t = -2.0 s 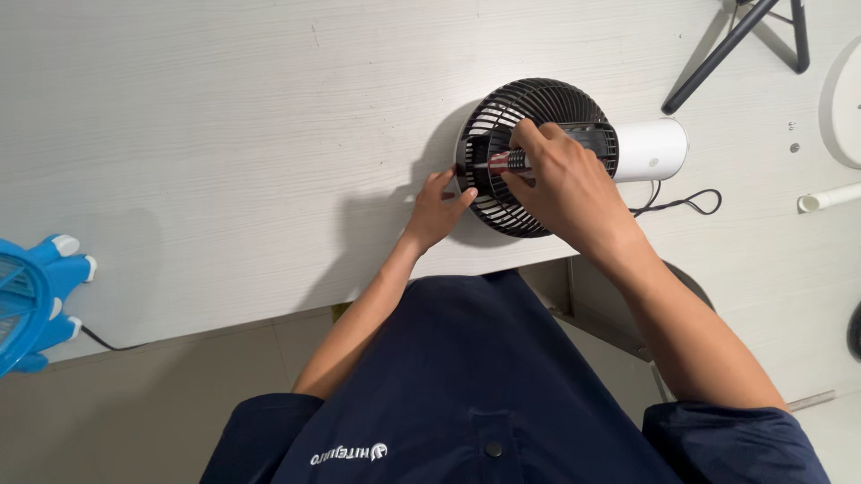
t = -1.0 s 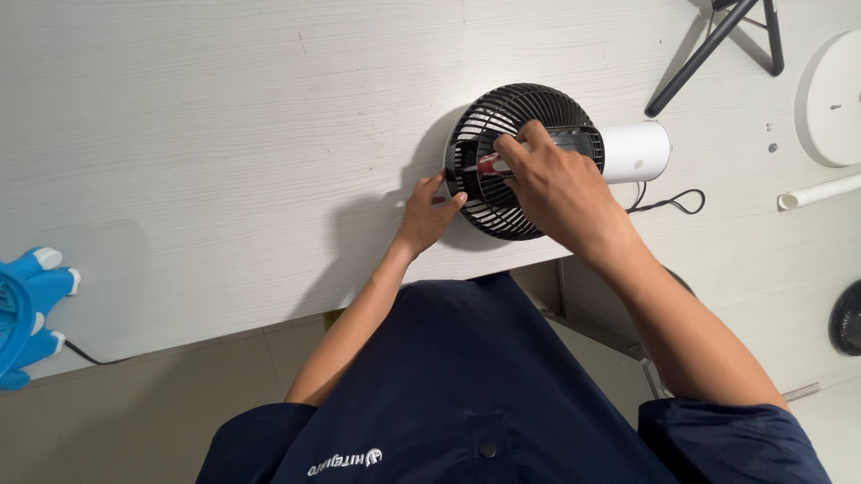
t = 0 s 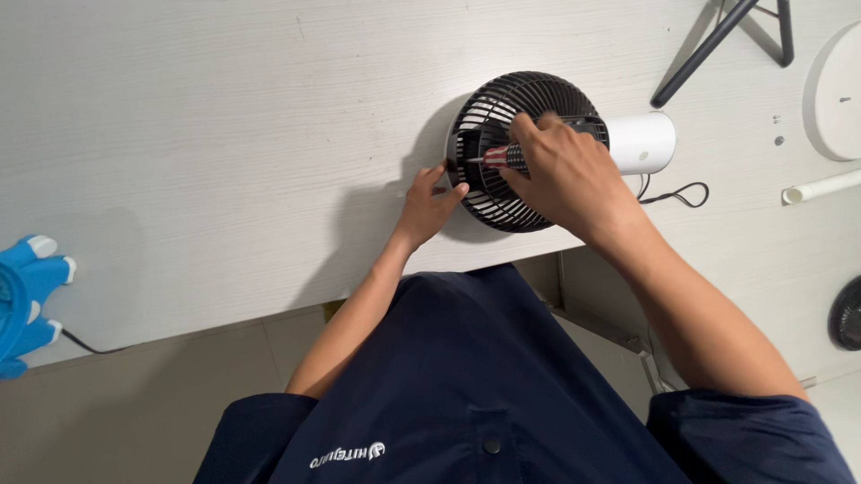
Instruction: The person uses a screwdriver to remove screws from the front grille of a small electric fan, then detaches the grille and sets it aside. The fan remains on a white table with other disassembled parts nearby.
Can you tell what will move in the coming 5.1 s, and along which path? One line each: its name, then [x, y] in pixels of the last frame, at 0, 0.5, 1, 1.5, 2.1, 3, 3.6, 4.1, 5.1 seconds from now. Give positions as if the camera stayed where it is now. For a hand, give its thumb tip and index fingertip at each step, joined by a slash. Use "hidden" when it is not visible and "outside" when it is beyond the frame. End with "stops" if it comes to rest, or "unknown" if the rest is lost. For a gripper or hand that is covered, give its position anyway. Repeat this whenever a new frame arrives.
stars-and-stripes screwdriver: [498, 157] [490, 161] [480, 165] [480, 159] [484, 150] [488, 153] [477, 155] [482, 152] [491, 149]
left hand: [465, 186]/[446, 160] [465, 186]/[446, 159] [464, 187]/[445, 161] [465, 185]/[450, 158] [472, 183]/[452, 156] [485, 180]/[461, 147] [485, 182]/[462, 146] [478, 183]/[459, 149] [476, 183]/[457, 149]
right hand: [504, 165]/[531, 145] [492, 169]/[521, 155] [492, 179]/[499, 157] [497, 172]/[483, 149] [501, 174]/[494, 132] [508, 164]/[501, 139] [499, 169]/[490, 144] [498, 169]/[500, 133] [500, 158]/[516, 130]

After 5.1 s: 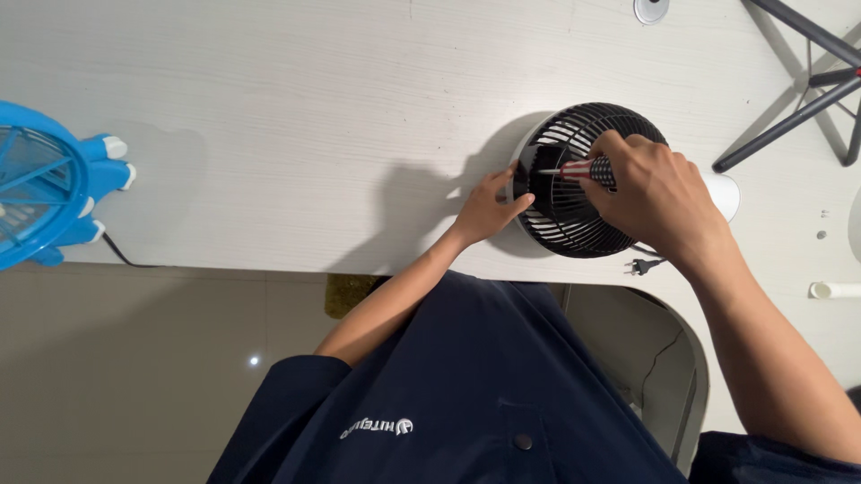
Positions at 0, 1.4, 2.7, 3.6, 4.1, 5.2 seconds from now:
black and white electric fan: [599, 179] [604, 193] [582, 190] [631, 212] stops
stars-and-stripes screwdriver: [577, 171] [571, 166] [563, 166] [640, 327] [632, 377] [765, 363]
left hand: [533, 201]/[517, 165] [520, 182]/[511, 157] [515, 180]/[514, 155] [582, 280]/[586, 263] [665, 337]/[663, 332] [817, 269]/[818, 263]
right hand: [585, 181]/[607, 160] [581, 176]/[569, 156] [572, 168]/[577, 146] [654, 355]/[645, 339] [627, 388]/[625, 375] [765, 366]/[758, 357]

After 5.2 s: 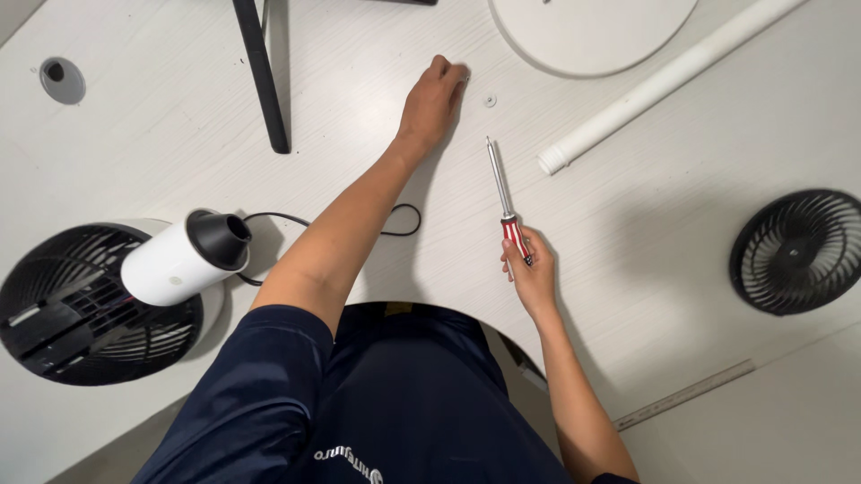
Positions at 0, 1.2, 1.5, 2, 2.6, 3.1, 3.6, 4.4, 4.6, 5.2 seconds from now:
black and white electric fan: [118, 293] [118, 293] [118, 293] [118, 293] [118, 293] [118, 293] [118, 293] [126, 259] [140, 266] [166, 277]
stars-and-stripes screwdriver: [513, 233] [359, 335] [362, 344] [306, 371] [253, 320] [145, 292] [113, 272] outside outside outside
small metal screw: hidden [261, 339] [254, 360] [211, 375] [110, 414] [9, 405] outside [4, 241] outside outside
left hand: [462, 85]/[462, 74] [249, 340]/[263, 328] [246, 364]/[256, 353] [205, 380]/[213, 370] [109, 419]/[115, 405] [11, 406]/[5, 399] outside outside/[1, 302] [5, 312]/[11, 296] [30, 297]/[29, 277]
right hand: [504, 242]/[508, 229] [365, 347]/[357, 325] [369, 360]/[362, 338] [326, 390]/[306, 353] [254, 311]/[262, 321] [128, 282]/[142, 280] [96, 264]/[115, 263] outside outside outside

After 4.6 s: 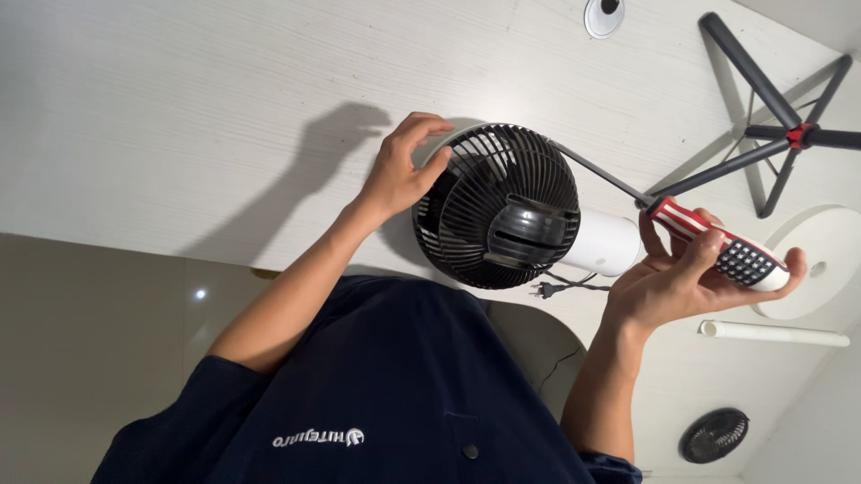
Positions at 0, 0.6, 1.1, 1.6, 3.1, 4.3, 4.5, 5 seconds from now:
black and white electric fan: [506, 210] [487, 228] [484, 236] [487, 236] [487, 201] [475, 193] stops
stars-and-stripes screwdriver: [681, 222] [589, 182] [550, 167] [518, 148] [518, 166] [532, 166] [536, 150] [518, 158]
small metal screw: [550, 142] [486, 132] hidden hidden hidden hidden hidden hidden
left hand: [451, 152]/[452, 132] [466, 158]/[472, 130] [476, 169]/[478, 144] [474, 171]/[476, 150] [475, 143]/[480, 132] [473, 135]/[479, 126] stops
right hand: [721, 227]/[809, 256] [598, 178]/[714, 199] [555, 168]/[639, 160] [528, 166]/[571, 127] [533, 154]/[544, 170] [531, 169]/[549, 141] [541, 151]/[563, 151] [522, 160]/[538, 155]

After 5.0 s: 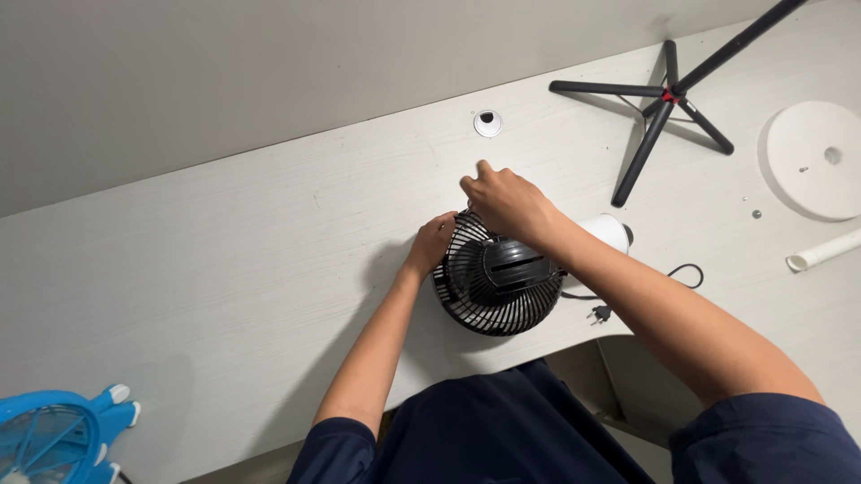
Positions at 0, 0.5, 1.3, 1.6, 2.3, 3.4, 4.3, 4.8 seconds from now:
stars-and-stripes screwdriver: [471, 202] [477, 197] [478, 198] [477, 199] [478, 201] [486, 207] [486, 196] [490, 195]
right hand: [473, 201]/[481, 191] [482, 192]/[487, 193] [480, 199]/[491, 189] [474, 204]/[482, 188] [473, 189]/[496, 191] [488, 207]/[496, 198] [485, 201]/[506, 186] [484, 198]/[500, 180]

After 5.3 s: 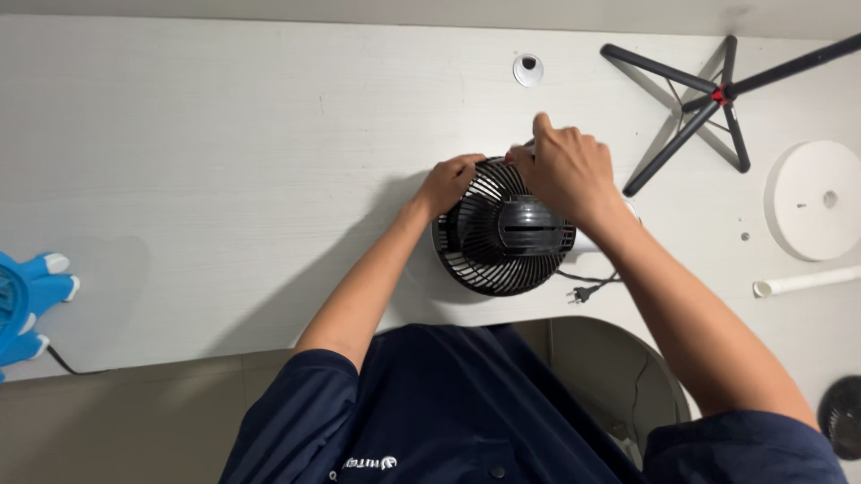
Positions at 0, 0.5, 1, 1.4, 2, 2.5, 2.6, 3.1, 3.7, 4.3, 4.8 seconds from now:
black and white electric fan: [514, 226] [516, 226] [515, 231] [524, 232] [540, 247] [546, 255] [548, 260] [532, 257] [517, 245] [507, 241] [504, 243]
stars-and-stripes screwdriver: [519, 153] [515, 155] [513, 162] [508, 164] [501, 213] [501, 219] [505, 226] [486, 216] [476, 207] [456, 208] [460, 213]
left hand: [473, 167]/[481, 162] [473, 167]/[483, 161] [474, 170]/[482, 165] [469, 188]/[474, 177] [474, 218]/[471, 209] [518, 248]/[470, 224] [522, 253]/[473, 227] [504, 253]/[463, 221] [484, 255]/[461, 212] [472, 262]/[451, 219] [467, 268]/[449, 224]
right hand: [519, 154]/[546, 152] [516, 153]/[544, 150] [506, 156]/[533, 151] [512, 171]/[519, 151] [504, 216]/[505, 201] [508, 220]/[491, 213] [516, 223]/[491, 220] [491, 204]/[482, 198] [500, 208]/[466, 205] [505, 207]/[450, 199] [484, 210]/[462, 203]

